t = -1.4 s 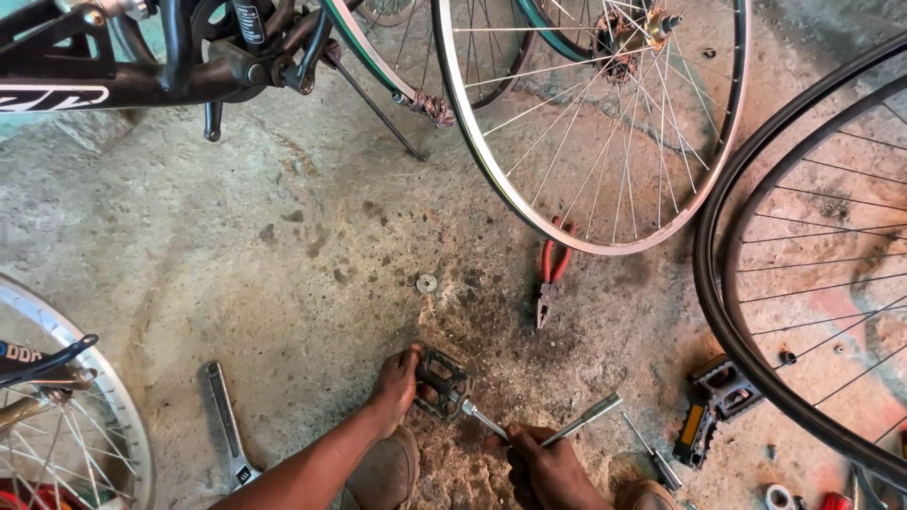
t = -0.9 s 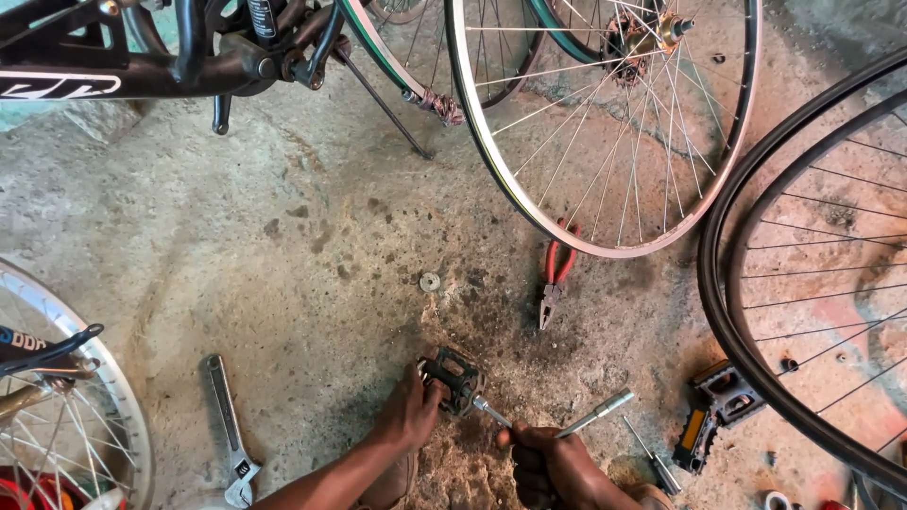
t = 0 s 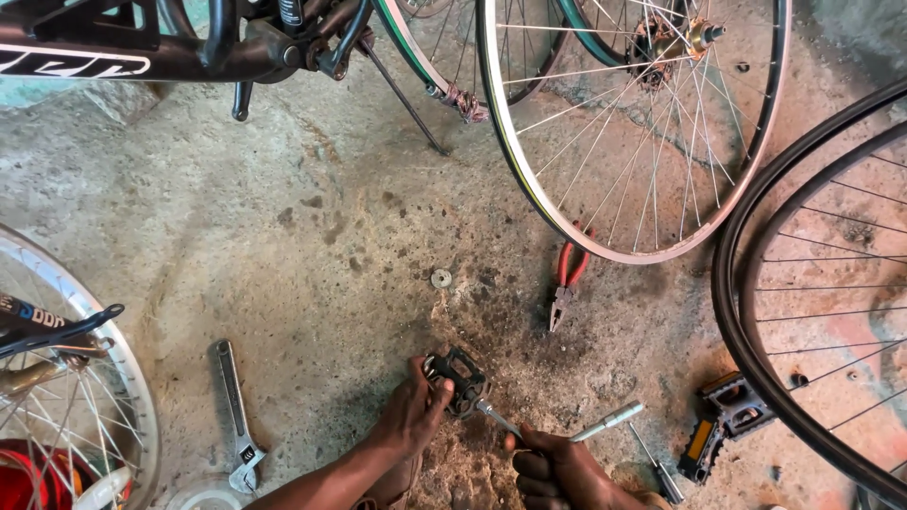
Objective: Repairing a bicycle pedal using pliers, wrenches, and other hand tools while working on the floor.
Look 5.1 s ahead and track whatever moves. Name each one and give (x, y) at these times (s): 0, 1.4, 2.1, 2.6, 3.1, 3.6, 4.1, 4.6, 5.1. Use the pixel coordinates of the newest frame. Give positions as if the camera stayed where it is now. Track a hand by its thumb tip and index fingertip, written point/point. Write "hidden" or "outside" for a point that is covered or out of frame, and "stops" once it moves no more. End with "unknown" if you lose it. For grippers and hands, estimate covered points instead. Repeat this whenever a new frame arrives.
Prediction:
black bicycle pedal: (461, 380) (453, 382) (445, 381) (433, 365) (408, 359) (408, 362) (398, 362) (384, 365) (373, 352)
Y-shaped metal socket wrench: (548, 448) (530, 463) (520, 454) (506, 415) (490, 390) (485, 387) (453, 370) (426, 372) (384, 399)
left hand: (447, 381)/(437, 374) (466, 416)/(454, 367) (453, 410)/(434, 356) (440, 390)/(430, 342) (418, 385)/(419, 352) (425, 381)/(412, 345) (403, 381)/(411, 384) (358, 340)/(367, 363) (404, 261)/(412, 295)
right hand: (527, 429)/(513, 446) (519, 438)/(491, 459) (510, 429)/(491, 456) (487, 406)/(499, 413) (482, 383)/(484, 392) (478, 375)/(475, 385) (436, 370)/(439, 385) (406, 383)/(416, 375) (367, 399)/(365, 421)

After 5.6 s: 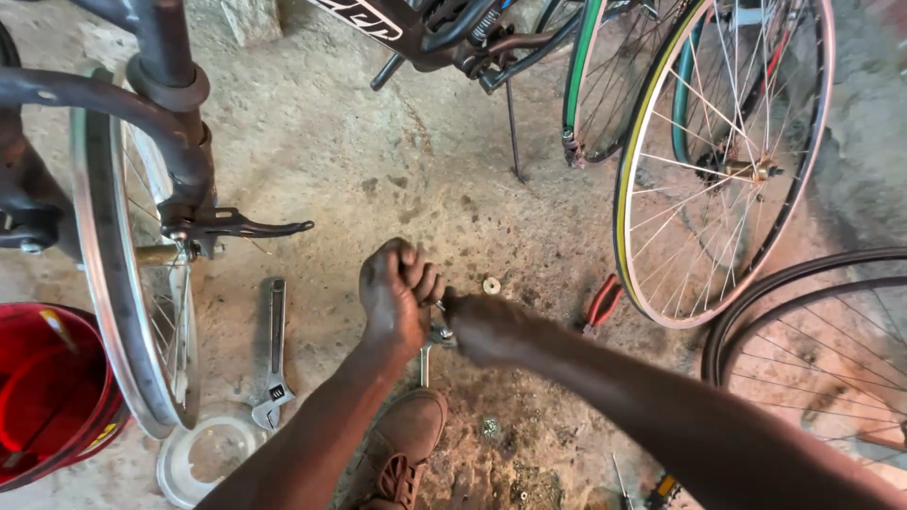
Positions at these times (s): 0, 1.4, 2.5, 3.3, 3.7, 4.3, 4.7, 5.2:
black bicycle pedal: (441, 320) (510, 362) (512, 367) (502, 385) (502, 379) stops
Y-shaped metal socket wrench: (442, 331) (578, 446) (588, 463) (565, 481) (558, 479) (567, 470) (564, 474) (561, 476)
left hand: (400, 245)/(412, 266) (478, 329)/(497, 330) (485, 327)/(508, 326) (487, 337)/(493, 347) (493, 339)/(489, 347) (478, 329)/(491, 333) stops
right hand: (482, 337)/(471, 321) (562, 438)/(551, 423) (565, 453)/(562, 425) (542, 468)/(542, 446) (537, 466)/(535, 448) (545, 458)/(543, 440) (542, 461)/(542, 446) (541, 466)/(539, 449)

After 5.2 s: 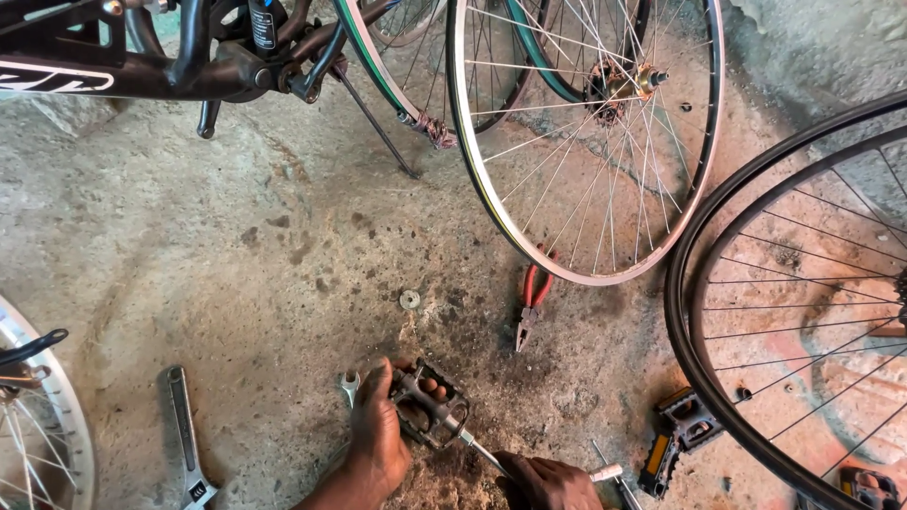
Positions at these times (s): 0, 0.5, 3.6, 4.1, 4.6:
left hand: (382, 362)/(406, 365) (381, 365)/(389, 370) (394, 356)/(400, 364) (384, 356)/(412, 357) (387, 351)/(421, 348)

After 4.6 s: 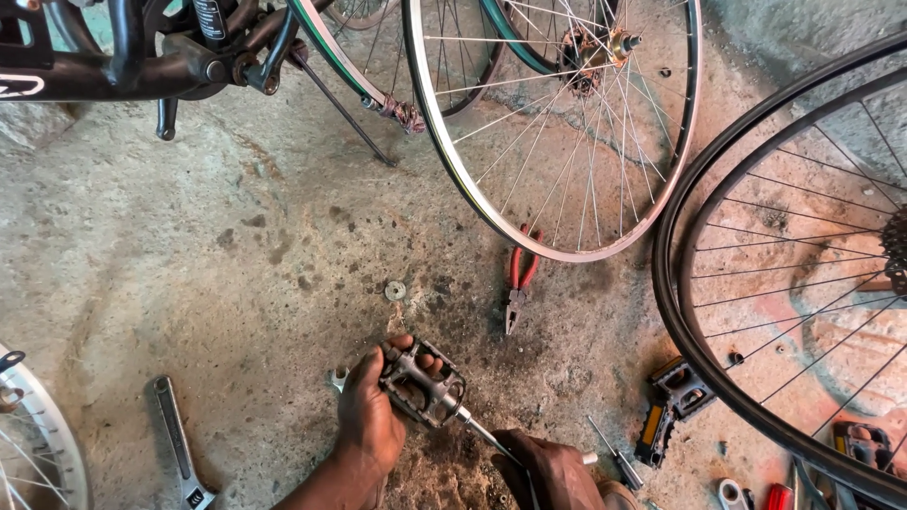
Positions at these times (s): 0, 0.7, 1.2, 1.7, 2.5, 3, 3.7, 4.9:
black bicycle pedal: (424, 381) (419, 338) (405, 357) (404, 364) (396, 362) (395, 364) (367, 377) (423, 377)
Y-shaped metal socket wrench: (527, 469) (540, 413) (542, 416) (558, 392) (561, 407) (574, 377) (541, 345) (529, 365)
left hand: (371, 345)/(405, 339) (381, 302)/(397, 308) (364, 322)/(383, 331) (363, 328)/(382, 338) (369, 337)/(390, 335) (357, 339)/(375, 340) (318, 356)/(343, 359) (301, 430)/(300, 435)
right hand: (498, 457)/(490, 445) (516, 407)/(514, 385) (521, 402)/(512, 386) (534, 370)/(534, 386) (542, 390)/(553, 415) (561, 362)/(559, 375) (512, 334)/(522, 336) (522, 413)/(521, 402)

